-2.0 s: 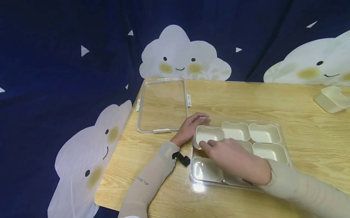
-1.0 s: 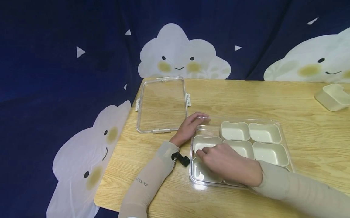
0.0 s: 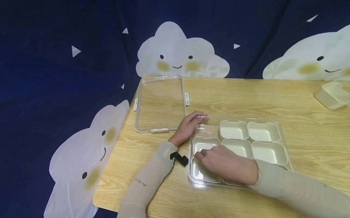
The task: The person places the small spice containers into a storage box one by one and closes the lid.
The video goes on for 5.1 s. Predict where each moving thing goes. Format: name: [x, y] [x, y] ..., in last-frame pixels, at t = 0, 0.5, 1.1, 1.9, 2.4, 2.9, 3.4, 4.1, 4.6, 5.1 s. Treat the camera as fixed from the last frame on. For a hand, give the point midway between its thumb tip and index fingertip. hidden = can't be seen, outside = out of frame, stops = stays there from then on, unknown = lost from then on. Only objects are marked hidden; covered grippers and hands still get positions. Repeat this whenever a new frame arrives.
right hand: [209, 160] [209, 160] [209, 160] [206, 154] [209, 150] [216, 146] [230, 132] [254, 120] [270, 115] [284, 109]

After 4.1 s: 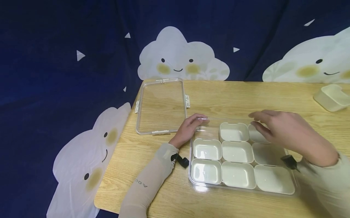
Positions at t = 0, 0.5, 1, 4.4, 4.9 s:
right hand: [253, 121] [270, 116] [283, 111] unknown

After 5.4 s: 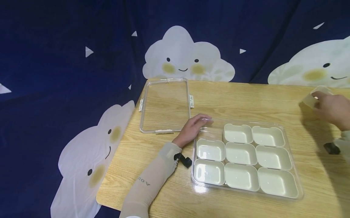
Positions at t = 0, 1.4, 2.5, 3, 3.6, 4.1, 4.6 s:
small cream spice container: [317, 98] [279, 94] [243, 107] [227, 114] [216, 118] [213, 121] [214, 122]
right hand: [319, 99] [275, 102] [239, 118] [224, 124] [213, 129] [212, 131] [212, 133]

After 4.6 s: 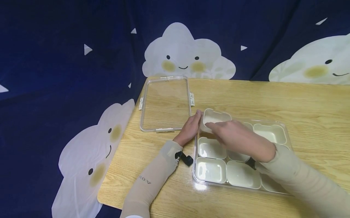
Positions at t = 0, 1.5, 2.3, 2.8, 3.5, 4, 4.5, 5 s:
small cream spice container: [215, 121] [212, 128] stops
right hand: [213, 131] [209, 141] [209, 142] [211, 141] [228, 131] [248, 121] [262, 118] [269, 116]

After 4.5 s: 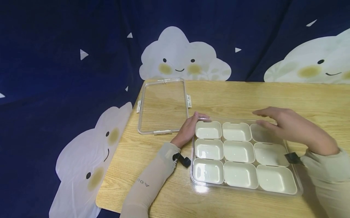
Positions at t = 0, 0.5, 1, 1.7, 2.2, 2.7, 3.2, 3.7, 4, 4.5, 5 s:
left hand: [205, 114] [205, 115] [205, 115] [205, 114] [204, 115] [203, 113] [186, 101] [158, 94] [149, 97] [145, 107] [143, 116]
right hand: [257, 118] [264, 116] [271, 118] [269, 124] stops

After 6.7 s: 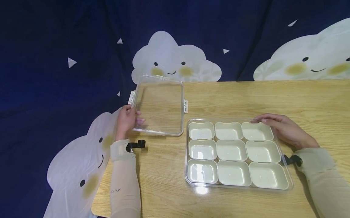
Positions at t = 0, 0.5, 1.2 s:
clear lid with white latches: [159, 105] [162, 95] [171, 83]
left hand: [136, 107] [139, 98] [148, 95]

